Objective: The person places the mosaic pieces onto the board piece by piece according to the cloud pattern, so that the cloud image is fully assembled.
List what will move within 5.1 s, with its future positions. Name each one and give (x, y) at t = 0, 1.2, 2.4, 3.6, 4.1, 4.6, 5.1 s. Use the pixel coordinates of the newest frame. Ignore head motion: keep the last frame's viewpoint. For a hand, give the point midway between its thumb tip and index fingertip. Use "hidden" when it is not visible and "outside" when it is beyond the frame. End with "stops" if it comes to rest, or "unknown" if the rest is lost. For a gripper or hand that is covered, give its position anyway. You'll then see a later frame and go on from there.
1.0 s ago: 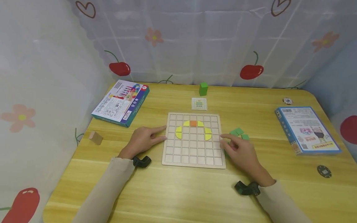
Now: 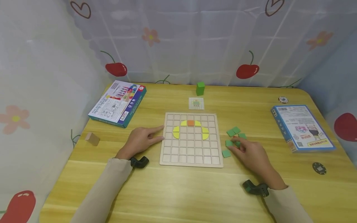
green square tile: (229, 143) (183, 129) stops
green square tile: (226, 154) (226, 154) (226, 154) (223, 149) (203, 140) (191, 131) (191, 129)
right hand: (231, 144) (185, 129) (224, 141) (227, 152) (206, 142) (195, 133) (194, 130)

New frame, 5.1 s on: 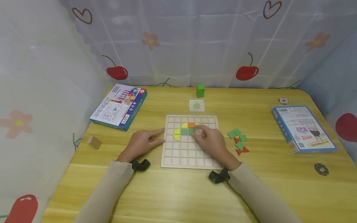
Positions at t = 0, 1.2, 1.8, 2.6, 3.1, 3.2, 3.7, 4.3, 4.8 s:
green square tile: (243, 138) (243, 138) (243, 138) (243, 135) (224, 135) (217, 135) (199, 131) stops
right hand: (195, 132) (224, 134) (247, 137) (247, 136) (228, 136) (221, 136) (203, 131) (202, 133) (224, 137)

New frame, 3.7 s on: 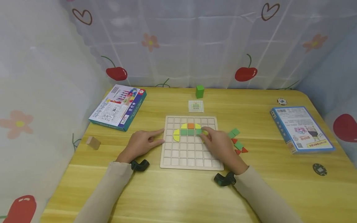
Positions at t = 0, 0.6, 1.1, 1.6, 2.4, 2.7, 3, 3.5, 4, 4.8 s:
green square tile: (239, 146) (239, 146) (239, 146) (239, 146) (239, 144) (240, 144) (240, 144) (232, 142) (200, 140) (198, 139)
right hand: (202, 132) (201, 133) (223, 138) (243, 147) (244, 147) (244, 147) (244, 147) (235, 144) (205, 142) (199, 139)

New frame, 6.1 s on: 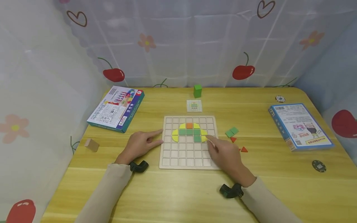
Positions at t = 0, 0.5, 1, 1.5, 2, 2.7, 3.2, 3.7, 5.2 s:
green square tile: (229, 133) (229, 133) (229, 134) (225, 134) (196, 139) (190, 139) stops
green square tile: (234, 130) (234, 130) (234, 130) (234, 130) (234, 130) (234, 130) (234, 130) (235, 132) (199, 139)
right hand: (209, 139) (231, 137) (232, 137) (228, 136) (199, 142) (192, 139) (197, 138) (231, 130) (204, 140)

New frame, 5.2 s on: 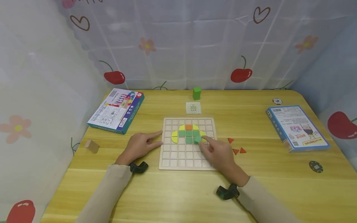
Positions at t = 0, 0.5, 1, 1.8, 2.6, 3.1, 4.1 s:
green square tile: (198, 139) (183, 140) stops
red triangle tile: (230, 141) (230, 141) (230, 141) (230, 141) (229, 140) (209, 144) (181, 148)
right hand: (203, 141) (186, 141) (185, 140) (224, 137) (232, 141) (211, 146) (183, 149)

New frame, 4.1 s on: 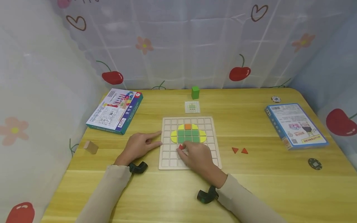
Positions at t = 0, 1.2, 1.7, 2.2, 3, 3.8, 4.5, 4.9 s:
red triangle tile: (235, 150) hidden (235, 150) (233, 150) (197, 151) (189, 148) stops
right hand: (182, 149) (233, 147) (235, 150) (232, 150) (197, 151) (188, 148) (217, 146) (246, 150)

